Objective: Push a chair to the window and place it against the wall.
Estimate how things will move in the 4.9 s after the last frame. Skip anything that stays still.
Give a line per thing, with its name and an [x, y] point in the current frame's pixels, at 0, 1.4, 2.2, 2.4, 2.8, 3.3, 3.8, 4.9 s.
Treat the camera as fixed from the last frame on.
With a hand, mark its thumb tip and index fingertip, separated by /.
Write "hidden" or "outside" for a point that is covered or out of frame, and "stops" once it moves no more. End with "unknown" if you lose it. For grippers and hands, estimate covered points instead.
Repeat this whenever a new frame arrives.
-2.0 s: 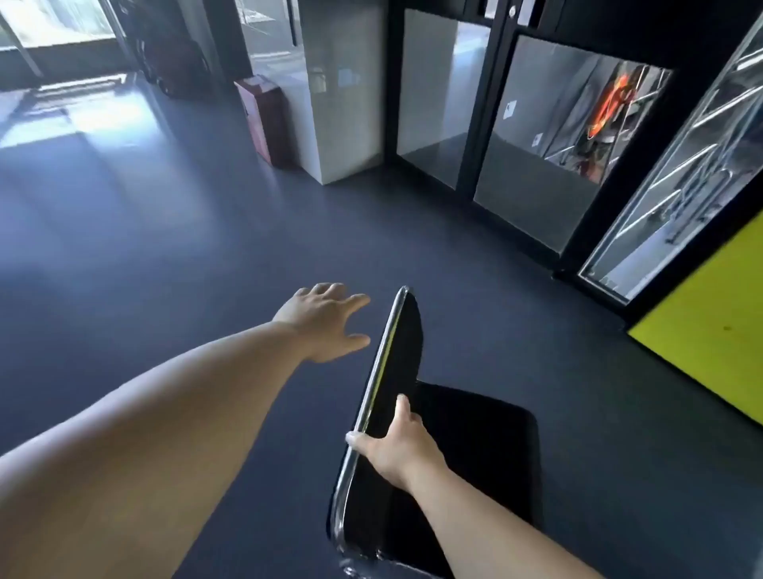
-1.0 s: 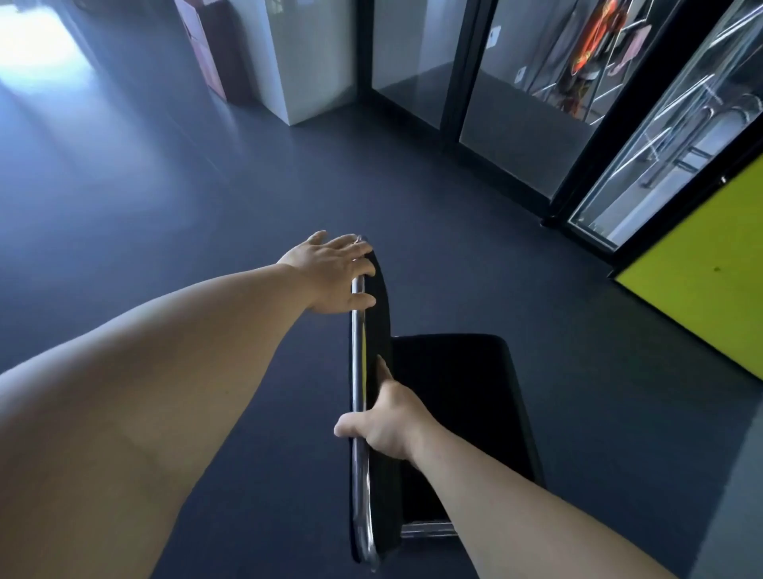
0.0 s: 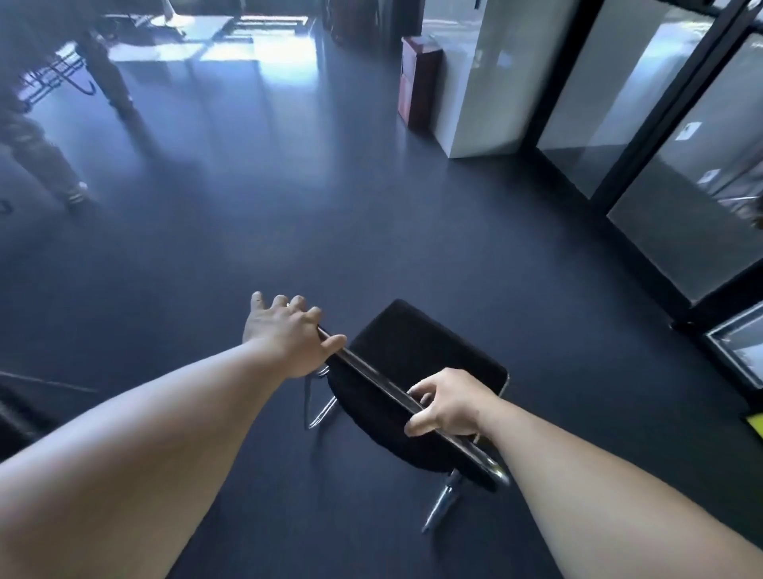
black chair with chrome frame: [405, 382] [413, 323] [374, 217] [367, 196] [357, 164] [352, 127] [336, 101] [304, 63]
left hand: [343, 333]/[315, 320] [391, 299]/[350, 311] [361, 193]/[332, 212] [357, 172]/[329, 192] [346, 140]/[321, 160] [343, 108]/[320, 127] [326, 81]/[305, 100] [290, 42]/[275, 60]
right hand: [403, 433]/[403, 399] [438, 300]/[453, 308] [401, 199]/[415, 211] [394, 179]/[409, 191] [379, 147]/[394, 159] [372, 109]/[388, 121] [352, 84]/[368, 97] [315, 50]/[328, 63]

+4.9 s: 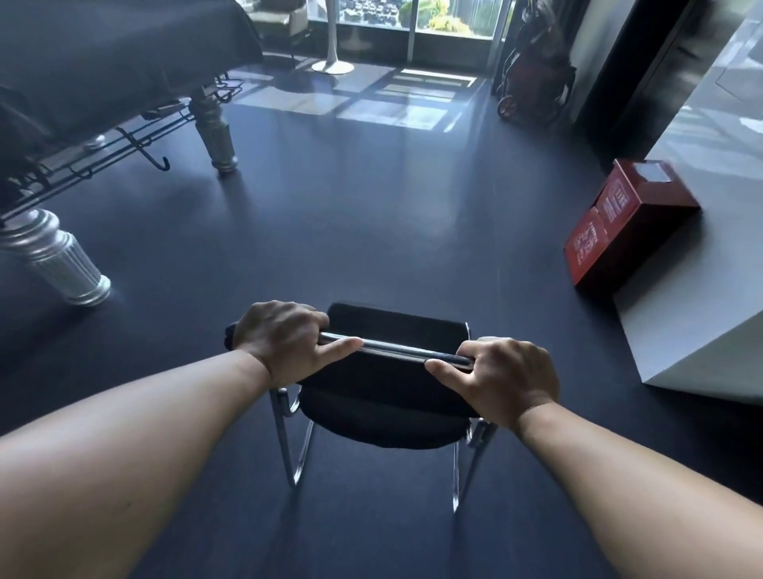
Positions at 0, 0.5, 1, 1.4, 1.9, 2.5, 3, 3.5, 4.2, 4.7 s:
black chair with chrome frame: [384, 384] [417, 288] [414, 236] [384, 189] [383, 158] [407, 115] [408, 100] [392, 73] [394, 59] [400, 48]
left hand: [357, 340]/[313, 337] [406, 251]/[360, 267] [399, 199]/[369, 209] [361, 147]/[347, 154] [365, 114]/[352, 121] [394, 87]/[375, 105] [392, 71]/[379, 78] [381, 44]/[370, 55] [382, 33]/[368, 45] [390, 23]/[378, 38]
right hand: [430, 364]/[464, 367] [462, 258]/[490, 266] [446, 203]/[455, 212] [408, 162]/[419, 183] [408, 131]/[419, 153] [433, 90]/[445, 111] [426, 76]/[435, 90] [411, 57]/[419, 71] [409, 41]/[418, 54] [415, 28]/[423, 40]

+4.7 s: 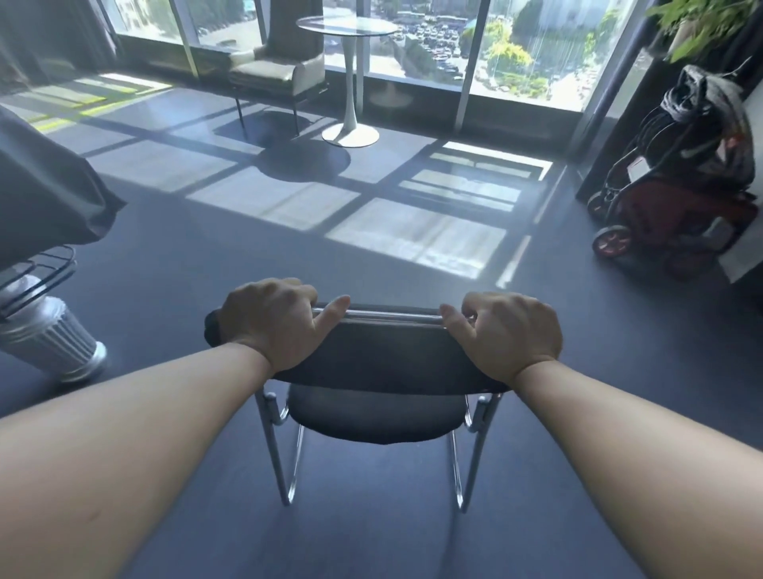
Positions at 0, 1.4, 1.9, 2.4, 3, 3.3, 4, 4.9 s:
black chair with chrome frame: [377, 380] [379, 178] [398, 136] [393, 108] [390, 87] [397, 76] [410, 60] [419, 49]
left hand: [343, 297]/[302, 318] [358, 127]/[338, 150] [379, 98]/[360, 120] [375, 75]/[358, 90] [380, 57]/[367, 74] [388, 46]/[375, 64] [403, 32]/[391, 52] [413, 26]/[401, 42]
right hand: [446, 305]/[471, 323] [413, 139]/[429, 160] [425, 106]/[439, 126] [413, 85]/[426, 105] [412, 66]/[420, 83] [416, 58]/[424, 75] [426, 46]/[433, 61] [433, 37]/[439, 52]

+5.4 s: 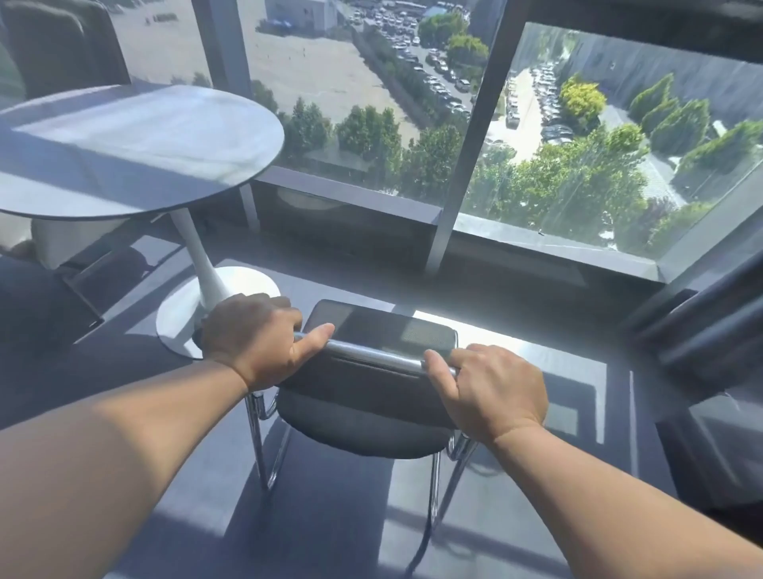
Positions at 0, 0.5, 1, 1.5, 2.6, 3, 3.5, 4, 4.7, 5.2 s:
black chair with chrome frame: [367, 396] [387, 307] [386, 270] [391, 258] [394, 216] [393, 216] [395, 207] [391, 214] [393, 214] [380, 205]
left hand: [330, 321]/[289, 338] [352, 249]/[315, 269] [370, 219]/[338, 252] [396, 215]/[369, 256] [419, 188]/[412, 215] [431, 186]/[426, 215] [453, 134]/[447, 132] [461, 153]/[455, 160] [431, 137]/[415, 147] [419, 134]/[400, 141]
right hand: [430, 352]/[456, 381] [436, 267]/[460, 297] [438, 234]/[462, 260] [457, 213]/[472, 231] [449, 147]/[447, 163] [453, 136]/[446, 147] [447, 169]/[462, 166] [434, 185]/[452, 173] [448, 163]/[475, 162] [437, 156]/[456, 172]

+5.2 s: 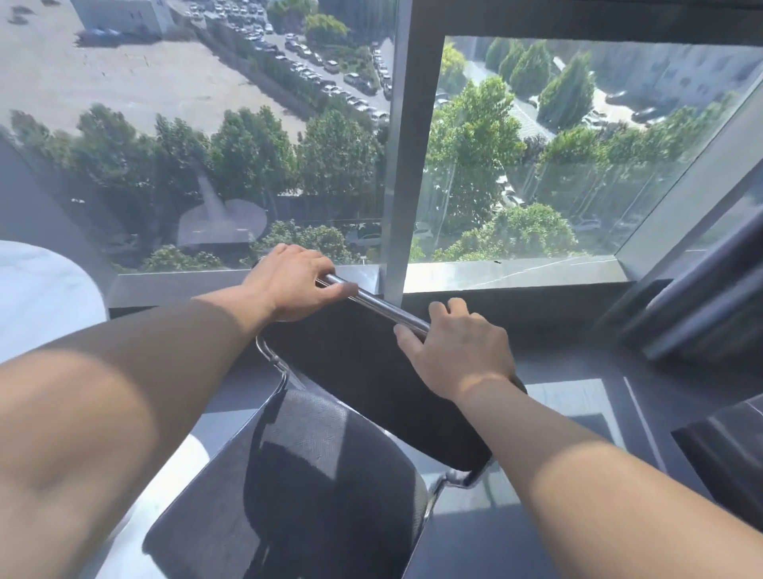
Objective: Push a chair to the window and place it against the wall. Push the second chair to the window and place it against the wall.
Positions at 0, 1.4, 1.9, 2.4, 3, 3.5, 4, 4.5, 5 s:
black chair with chrome frame: [328, 430] [332, 367] [331, 371] [281, 441] [281, 441] hidden hidden hidden hidden
left hand: [356, 287]/[323, 288] [292, 239]/[260, 262] [291, 244]/[270, 257] [171, 339]/[130, 276] unknown
right hand: [403, 324]/[435, 328] [350, 242]/[369, 236] [351, 245]/[371, 240] [226, 341]/[232, 281] unknown

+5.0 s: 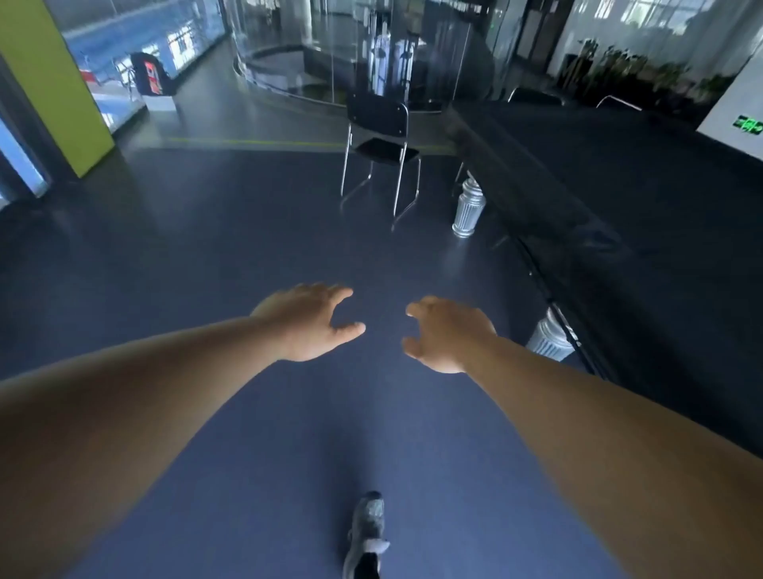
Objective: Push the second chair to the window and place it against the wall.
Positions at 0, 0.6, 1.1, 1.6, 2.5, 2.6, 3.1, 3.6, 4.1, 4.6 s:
black chair with chrome frame: [383, 147] [383, 147] [383, 147] [383, 147] [382, 141] [382, 140] [381, 140] [380, 140] [374, 140] [364, 143]
left hand: [365, 322]/[352, 283] [326, 121]/[320, 114] [342, 79]/[342, 76] [356, 63]/[356, 64] [374, 92]/[365, 97] [374, 92]/[365, 97] [373, 93]/[364, 99] [367, 92]/[358, 98] [358, 89]/[352, 94] [348, 90]/[347, 95]
right hand: [405, 337]/[408, 312] [352, 142]/[356, 140] [358, 93]/[364, 97] [371, 76]/[376, 79] [386, 98]/[389, 108] [386, 99]/[389, 108] [389, 100]/[391, 108] [380, 96]/[382, 109] [366, 97]/[364, 104] [348, 97]/[344, 105]

